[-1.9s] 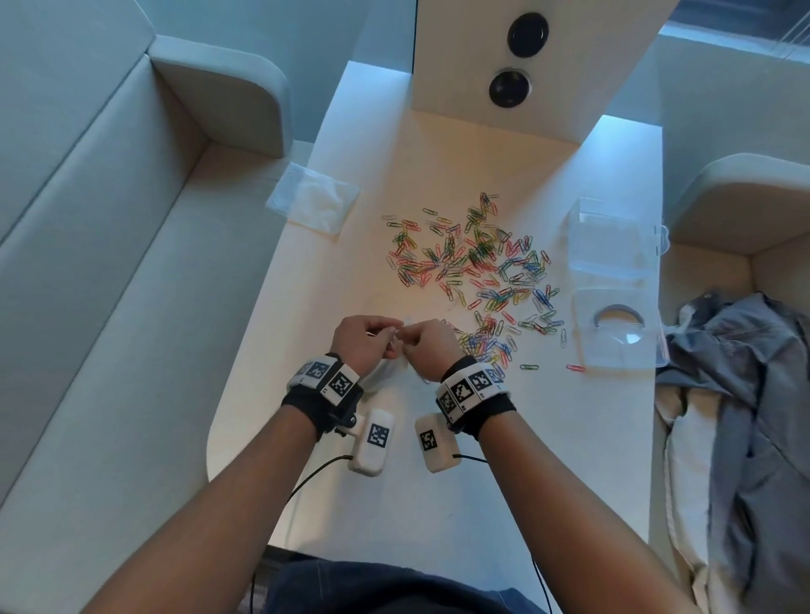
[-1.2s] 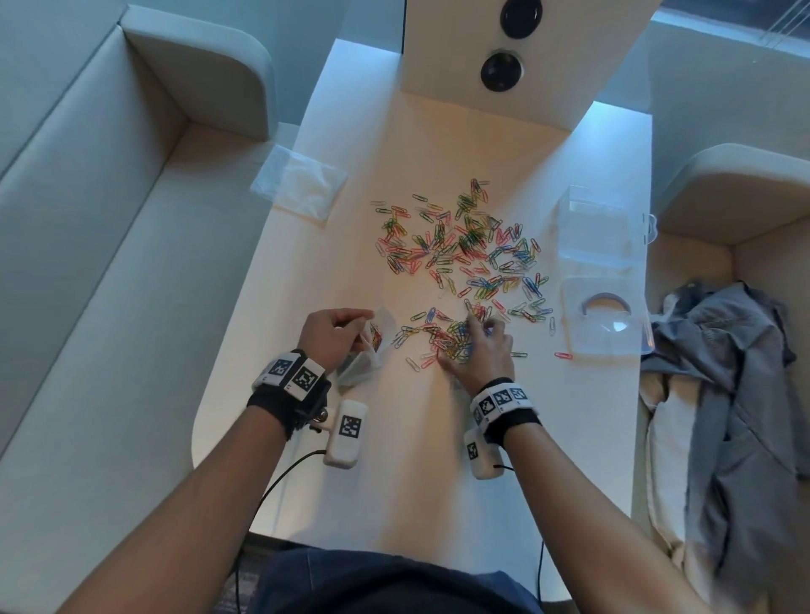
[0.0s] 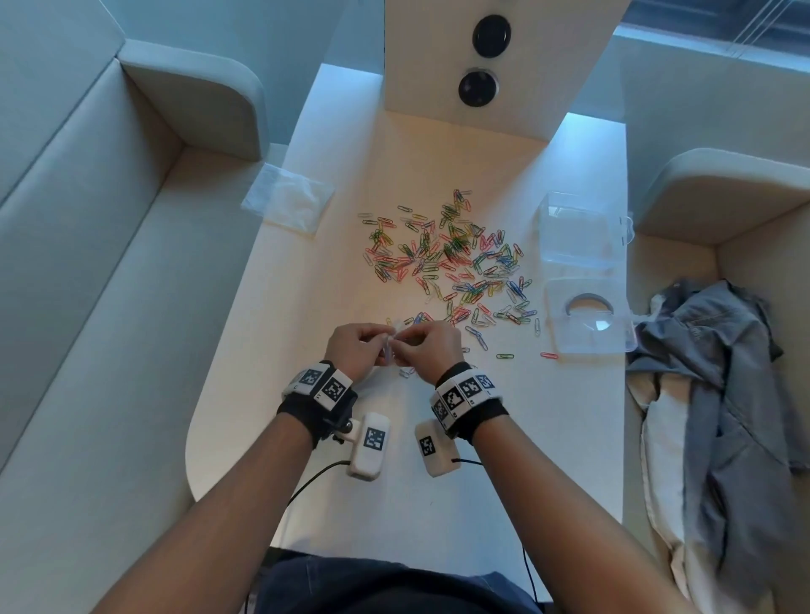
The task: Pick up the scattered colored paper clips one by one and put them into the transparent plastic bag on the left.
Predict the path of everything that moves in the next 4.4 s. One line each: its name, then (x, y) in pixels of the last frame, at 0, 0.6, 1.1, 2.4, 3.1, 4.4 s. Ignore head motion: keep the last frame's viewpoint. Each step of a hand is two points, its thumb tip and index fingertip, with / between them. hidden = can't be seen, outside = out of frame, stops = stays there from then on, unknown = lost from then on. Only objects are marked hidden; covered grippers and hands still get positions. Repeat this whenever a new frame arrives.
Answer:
small transparent plastic bag: (383, 363) (381, 367) (345, 355) (358, 373) (321, 370) (396, 341)
left hand: (382, 338)/(396, 334) (383, 335)/(394, 333) (327, 322)/(336, 316) (354, 345)/(368, 341) (298, 341)/(309, 333) (385, 320)/(394, 316)
right hand: (395, 340)/(397, 341) (413, 342)/(393, 338) (423, 385)/(453, 339) (383, 350)/(373, 342) (370, 533)/(338, 511) (454, 293)/(446, 289)

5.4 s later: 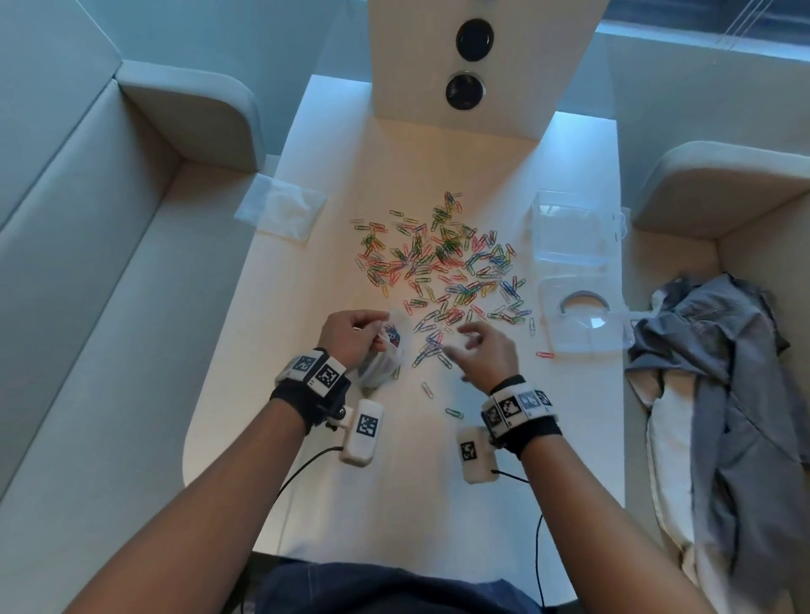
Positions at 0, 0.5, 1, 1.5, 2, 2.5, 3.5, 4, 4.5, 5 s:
small transparent plastic bag: (383, 352) (350, 355) (339, 348) (369, 353) (376, 349) (368, 350) (368, 355) (357, 344) (330, 327) (361, 336)
left hand: (376, 324)/(387, 319) (331, 327)/(342, 320) (331, 313)/(342, 308) (370, 321)/(381, 317) (366, 324)/(379, 321) (358, 325)/(370, 321) (371, 323)/(382, 318) (344, 316)/(359, 309) (324, 300)/(334, 294) (356, 310)/(364, 305)
right hand: (442, 349)/(457, 332) (407, 356)/(449, 322) (436, 315)/(433, 315) (387, 325)/(384, 324) (470, 323)/(499, 308) (447, 314)/(475, 294) (398, 332)/(390, 323) (461, 287)/(475, 271) (458, 298)/(453, 292) (450, 301)/(444, 297)

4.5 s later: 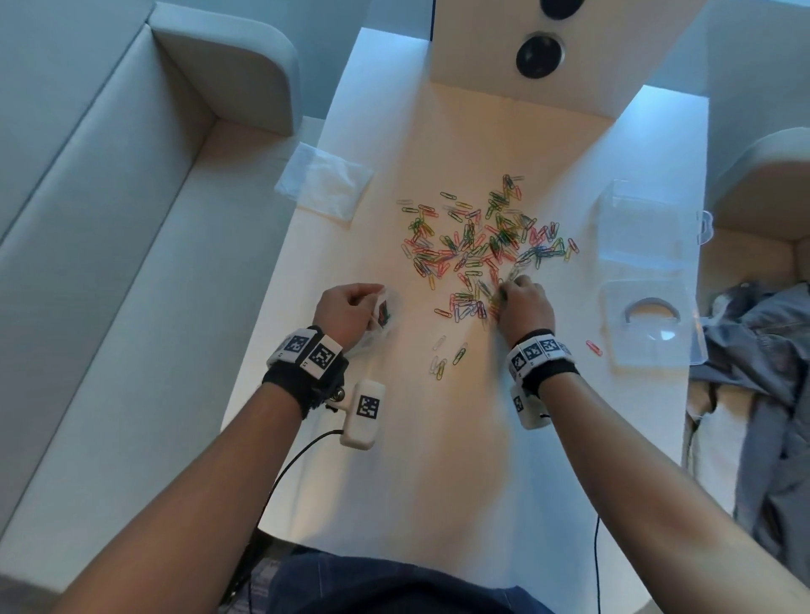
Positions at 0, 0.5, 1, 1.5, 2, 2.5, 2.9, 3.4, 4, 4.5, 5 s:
small transparent plastic bag: (376, 323) (408, 335) (416, 348) (415, 335) (384, 296) (408, 308) (430, 324) (435, 342) (414, 330) (418, 329) (421, 345)
left hand: (371, 294)/(381, 287) (404, 306)/(412, 301) (414, 309)/(424, 304) (411, 297)/(424, 294) (373, 269)/(385, 259) (405, 287)/(412, 278) (429, 307)/(436, 296) (440, 312)/(452, 305) (408, 301)/(420, 291) (415, 304)/(415, 289) (423, 317)/(429, 314)
right hand: (512, 297)/(505, 289) (507, 303)/(500, 298) (436, 326)/(429, 316) (462, 293)/(453, 287) (508, 268)/(528, 234) (528, 268)/(530, 264) (452, 312)/(444, 311) (451, 322)/(445, 321) (468, 317)/(496, 283) (492, 305)/(494, 300) (444, 315)/(433, 316)

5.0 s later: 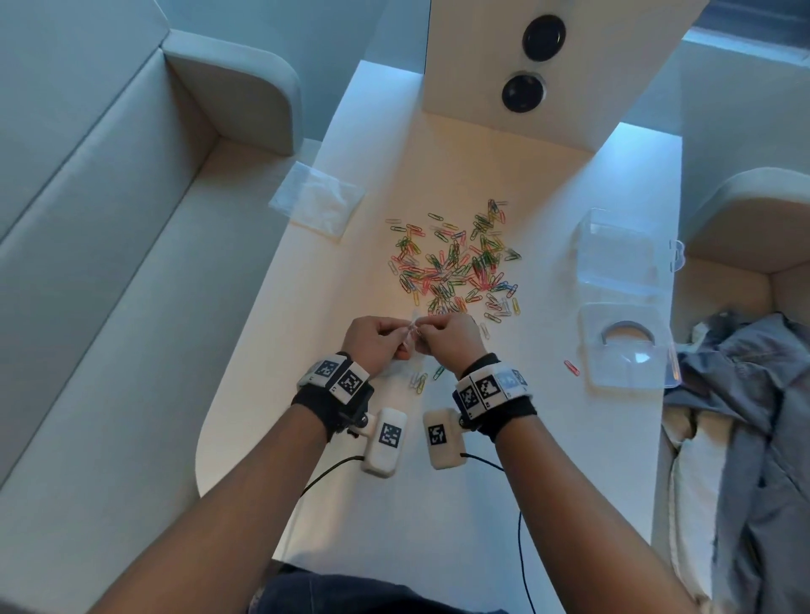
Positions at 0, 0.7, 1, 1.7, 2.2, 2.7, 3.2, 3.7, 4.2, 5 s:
small transparent plastic bag: (401, 357) (367, 340) (366, 343) (389, 336) (421, 340) (421, 353) (422, 344) (409, 349) stops
left hand: (404, 330)/(410, 327) (359, 312)/(368, 306) (357, 318)/(366, 312) (389, 307)/(397, 306) (423, 314)/(429, 312) (428, 324)/(441, 323) (417, 322)/(426, 320) (399, 327)/(412, 324) (396, 325)/(408, 322) (408, 323)/(421, 320)
right hand: (425, 329)/(414, 329) (421, 430)/(405, 390) (431, 374)/(417, 337) (475, 295)/(476, 289) (449, 316)/(440, 314) (437, 330)/(435, 329) (531, 355)/(560, 340) (456, 311)/(498, 272) (471, 298)/(471, 294) (427, 334)/(421, 325)

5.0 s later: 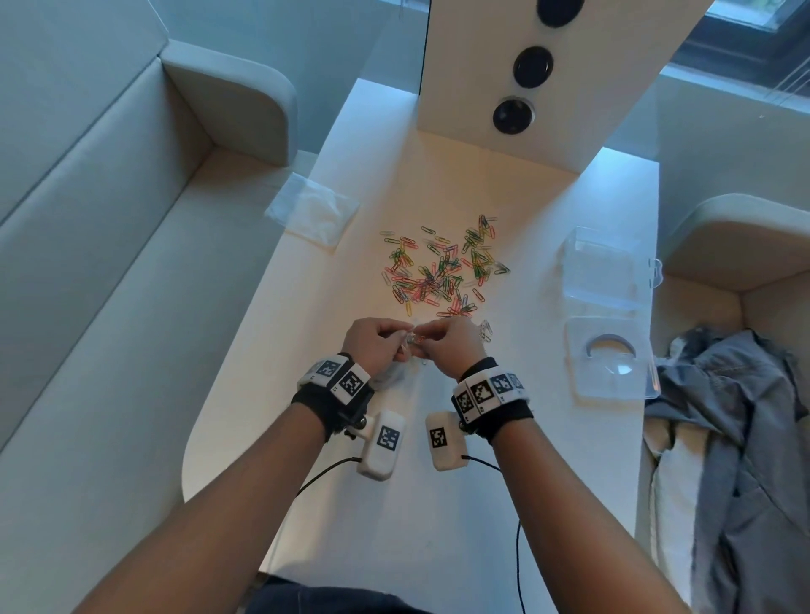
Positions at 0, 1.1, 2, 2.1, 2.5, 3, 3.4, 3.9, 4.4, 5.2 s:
small transparent plastic bag: (399, 361) (357, 351) (385, 334) (387, 335) (392, 325) (399, 311) (401, 322) (410, 330) (404, 346) (385, 327)
left hand: (402, 332)/(415, 330) (355, 323)/(365, 318) (395, 302)/(402, 299) (396, 297)/(401, 294) (396, 286)/(404, 282) (401, 283)/(409, 278) (399, 300)/(406, 294) (405, 310)/(408, 310) (404, 315)/(412, 312) (378, 299)/(388, 297)
right hand: (421, 344)/(415, 335) (441, 317)/(484, 299) (416, 300)/(409, 297) (409, 304)/(404, 300) (409, 291)/(406, 292) (461, 233)/(465, 236) (476, 281)/(473, 281) (441, 304)/(434, 297) (412, 329)/(409, 317) (466, 265)/(468, 255)

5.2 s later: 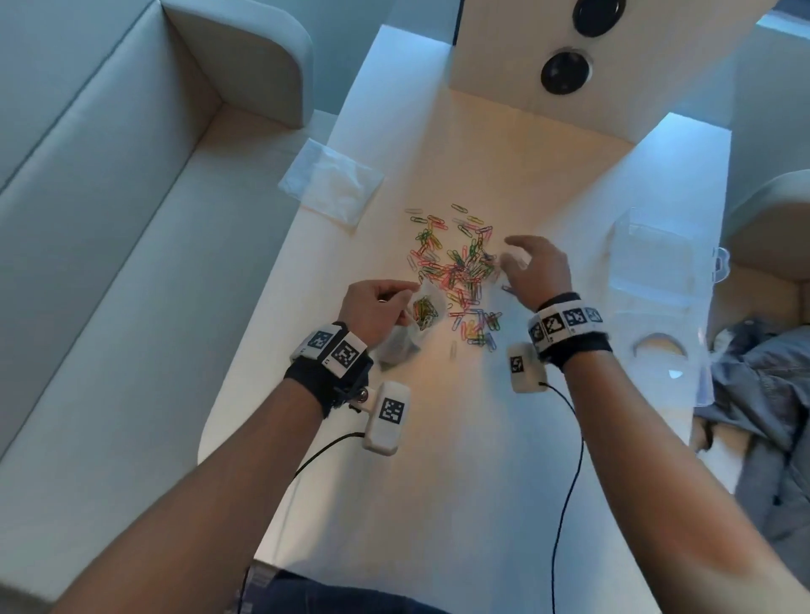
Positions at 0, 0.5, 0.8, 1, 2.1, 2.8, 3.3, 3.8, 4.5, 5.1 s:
small transparent plastic bag: (411, 324) (392, 321) (399, 325) (401, 330) (403, 341) (368, 322) (392, 321) (395, 326) (373, 302) (358, 287)
left hand: (404, 293)/(414, 290) (387, 293)/(398, 287) (390, 301)/(402, 298) (395, 307)/(405, 303) (396, 309)/(411, 305) (363, 289)/(357, 275) (390, 297)/(390, 302) (404, 292)/(405, 296) (369, 267)/(377, 268) (352, 258)/(358, 258)
right hand: (503, 254)/(505, 242) (455, 280)/(480, 254) (483, 278)/(475, 284) (489, 291)/(490, 289) (459, 315)/(467, 302) (463, 302)/(462, 299) (464, 293)/(456, 287) (413, 313)/(397, 303) (413, 245)/(398, 245) (413, 259)/(410, 236)

